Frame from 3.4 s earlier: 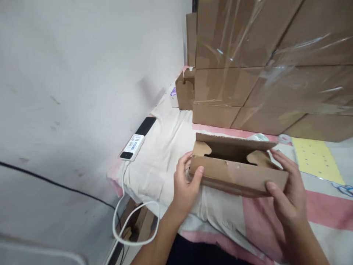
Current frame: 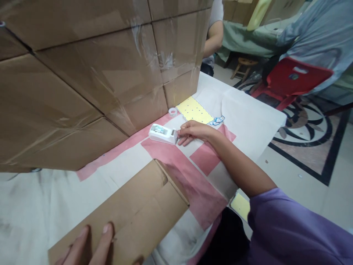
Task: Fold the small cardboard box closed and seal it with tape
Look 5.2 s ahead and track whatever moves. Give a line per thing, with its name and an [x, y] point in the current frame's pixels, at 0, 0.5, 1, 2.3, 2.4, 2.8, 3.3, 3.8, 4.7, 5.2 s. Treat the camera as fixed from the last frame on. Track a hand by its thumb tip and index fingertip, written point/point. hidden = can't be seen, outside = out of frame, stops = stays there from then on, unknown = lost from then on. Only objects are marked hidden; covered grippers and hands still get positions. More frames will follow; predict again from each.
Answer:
small brown cardboard box: hidden hidden [126, 221] [107, 238] [111, 232] [114, 232] [118, 231] [122, 230] [128, 250] [131, 251]
piece of clear tape: [178, 134] [183, 138] [182, 138] [152, 170] [156, 171] [145, 171] hidden hidden hidden outside
right hand: [174, 135]/[181, 136] [177, 140]/[185, 141] [177, 141]/[184, 139] [146, 185]/[153, 149] [146, 185]/[156, 149] [120, 170]/[130, 137] [142, 177]/[139, 163] [143, 179]/[136, 177] outside/[127, 218] outside

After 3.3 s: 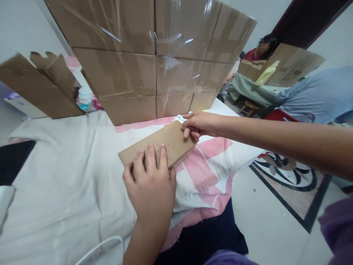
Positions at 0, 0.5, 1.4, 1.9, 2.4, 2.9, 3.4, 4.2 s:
small brown cardboard box: [159, 149] [160, 150] [168, 153] [169, 155] [169, 155] [169, 155] [169, 155] [161, 153]
piece of clear tape: hidden hidden hidden [217, 185] [199, 169] [203, 171] [203, 170] [180, 136]
left hand: [167, 166]/[164, 147] [166, 166]/[163, 147] [174, 164]/[169, 145] [210, 191]/[212, 192] [196, 178]/[192, 175] [196, 174]/[189, 169] [197, 173]/[186, 163] [179, 150]/[169, 136]
right hand: [180, 126]/[177, 122] [180, 128]/[177, 125] [205, 152]/[186, 123] [228, 186]/[204, 168] [204, 180]/[195, 172] [214, 170]/[207, 172] [212, 167]/[205, 171] [178, 130]/[179, 134]

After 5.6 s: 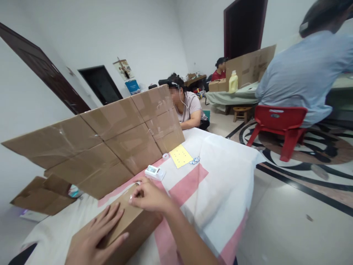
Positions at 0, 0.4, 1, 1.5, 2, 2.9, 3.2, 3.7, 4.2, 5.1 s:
piece of clear tape: [131, 197] [133, 197] [135, 190] [133, 208] [140, 200] [139, 192] [138, 194] [141, 193] [138, 191] hidden
left hand: [124, 233]/[125, 208] [126, 232]/[124, 209] [126, 232]/[124, 209] [127, 231]/[126, 210] [136, 228]/[132, 207] [137, 227]/[132, 207] [136, 227]/[131, 207] [137, 224]/[133, 206] [137, 222]/[135, 204] [138, 224]/[134, 205]
right hand: [130, 205]/[134, 204] [128, 207]/[133, 204] [137, 198]/[137, 197] [137, 206]/[131, 178] [140, 196]/[139, 172] [142, 192]/[140, 174] [142, 193]/[139, 175] [140, 192]/[140, 176] [142, 193]/[141, 180] [140, 192]/[139, 197]

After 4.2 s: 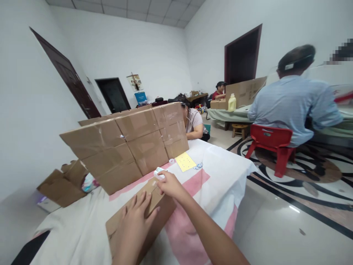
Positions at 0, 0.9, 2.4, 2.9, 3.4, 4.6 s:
small brown cardboard box: [140, 216] [140, 215] [139, 215] [138, 217] [139, 214] [128, 206]
piece of clear tape: [154, 183] hidden hidden hidden hidden [148, 199]
left hand: [153, 207]/[150, 195] [156, 207]/[152, 194] [156, 208]/[152, 197] [156, 207]/[152, 197] [155, 206]/[150, 196] [140, 217]/[138, 194]
right hand: [157, 185]/[156, 175] [156, 184]/[155, 187] stops

